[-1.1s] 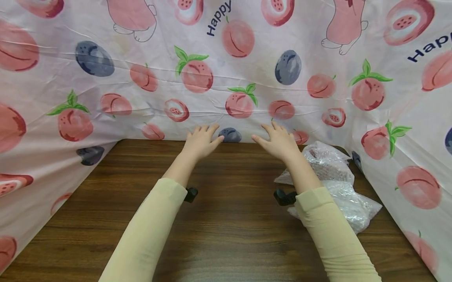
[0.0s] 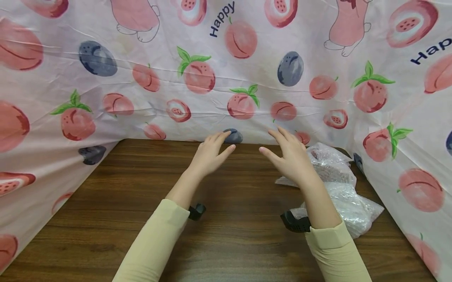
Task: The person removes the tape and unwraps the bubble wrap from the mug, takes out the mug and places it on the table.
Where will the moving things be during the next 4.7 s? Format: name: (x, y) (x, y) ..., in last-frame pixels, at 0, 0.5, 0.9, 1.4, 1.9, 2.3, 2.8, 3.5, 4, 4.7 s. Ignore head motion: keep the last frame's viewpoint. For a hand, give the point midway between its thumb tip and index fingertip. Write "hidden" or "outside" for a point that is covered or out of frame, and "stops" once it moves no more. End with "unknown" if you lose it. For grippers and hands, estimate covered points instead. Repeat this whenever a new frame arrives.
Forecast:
bubble wrap sheet: (349, 208) (349, 208) (349, 208) (349, 208) (349, 208) (349, 208) (349, 208) (349, 208) (349, 208) (335, 218)
left hand: (226, 139) (232, 144) (239, 150) (250, 156) (261, 164) (269, 172) unknown
right hand: (255, 139) (268, 149) (278, 156) (291, 162) (308, 165) (320, 168) (329, 175) (346, 181) (353, 188) (351, 203)

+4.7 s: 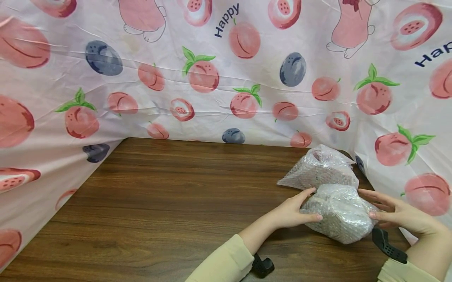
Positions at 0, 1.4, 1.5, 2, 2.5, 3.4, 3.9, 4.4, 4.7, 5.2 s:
bubble wrap sheet: (338, 213) (338, 213) (338, 213) (337, 211) (337, 204) (332, 196) (329, 191) (306, 184) (296, 179) (282, 176)
left hand: (309, 201) (312, 202) (312, 202) (311, 199) (308, 192) (300, 184) (296, 181) (285, 178) (276, 175) (261, 172)
right hand: (353, 199) (354, 205) (353, 205) (352, 203) (350, 197) (342, 188) (337, 185) (325, 184) (315, 180) (298, 177)

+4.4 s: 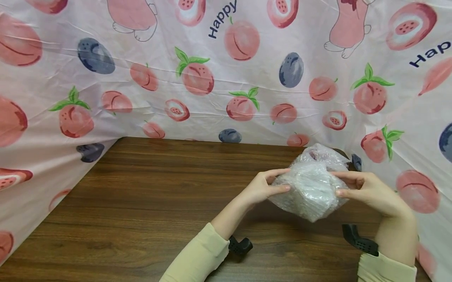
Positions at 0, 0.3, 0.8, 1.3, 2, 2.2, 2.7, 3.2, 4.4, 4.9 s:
bubble wrap sheet: (309, 192) (299, 187) (284, 184) (270, 181) (256, 174) (253, 173) (246, 173) (242, 174) stops
left hand: (282, 178) (273, 175) (259, 172) (246, 169) (231, 164) (229, 164) (223, 164) (219, 165) stops
right hand: (322, 183) (312, 179) (295, 177) (281, 174) (266, 165) (262, 165) (256, 165) (252, 164) stops

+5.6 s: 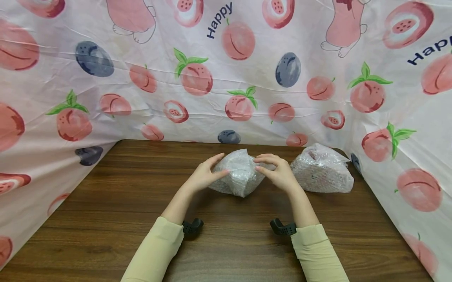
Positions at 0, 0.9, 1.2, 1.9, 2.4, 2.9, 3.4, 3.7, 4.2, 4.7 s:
left hand: (219, 162) (224, 164) (224, 164) (224, 164) (224, 164) (225, 165) (224, 164) (222, 163) (212, 156) (203, 156)

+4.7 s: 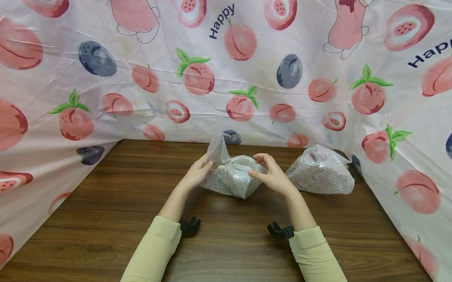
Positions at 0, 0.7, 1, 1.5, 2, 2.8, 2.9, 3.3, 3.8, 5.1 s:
left hand: (204, 156) (193, 161) (189, 164) (187, 167) (186, 161) (185, 147) (187, 147) (197, 150) (210, 154) (215, 161)

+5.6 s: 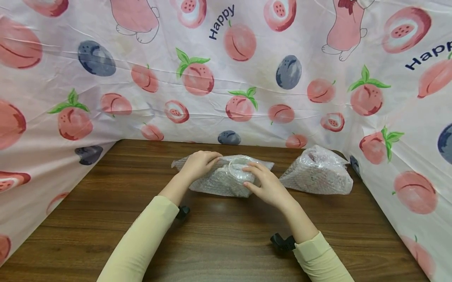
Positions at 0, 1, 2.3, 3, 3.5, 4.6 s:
bubble wrap sheet: (223, 175) (220, 174) (216, 175) (215, 175) (214, 177) (210, 176)
left hand: (214, 158) (212, 149) (202, 147) (191, 152) (188, 155) (175, 161)

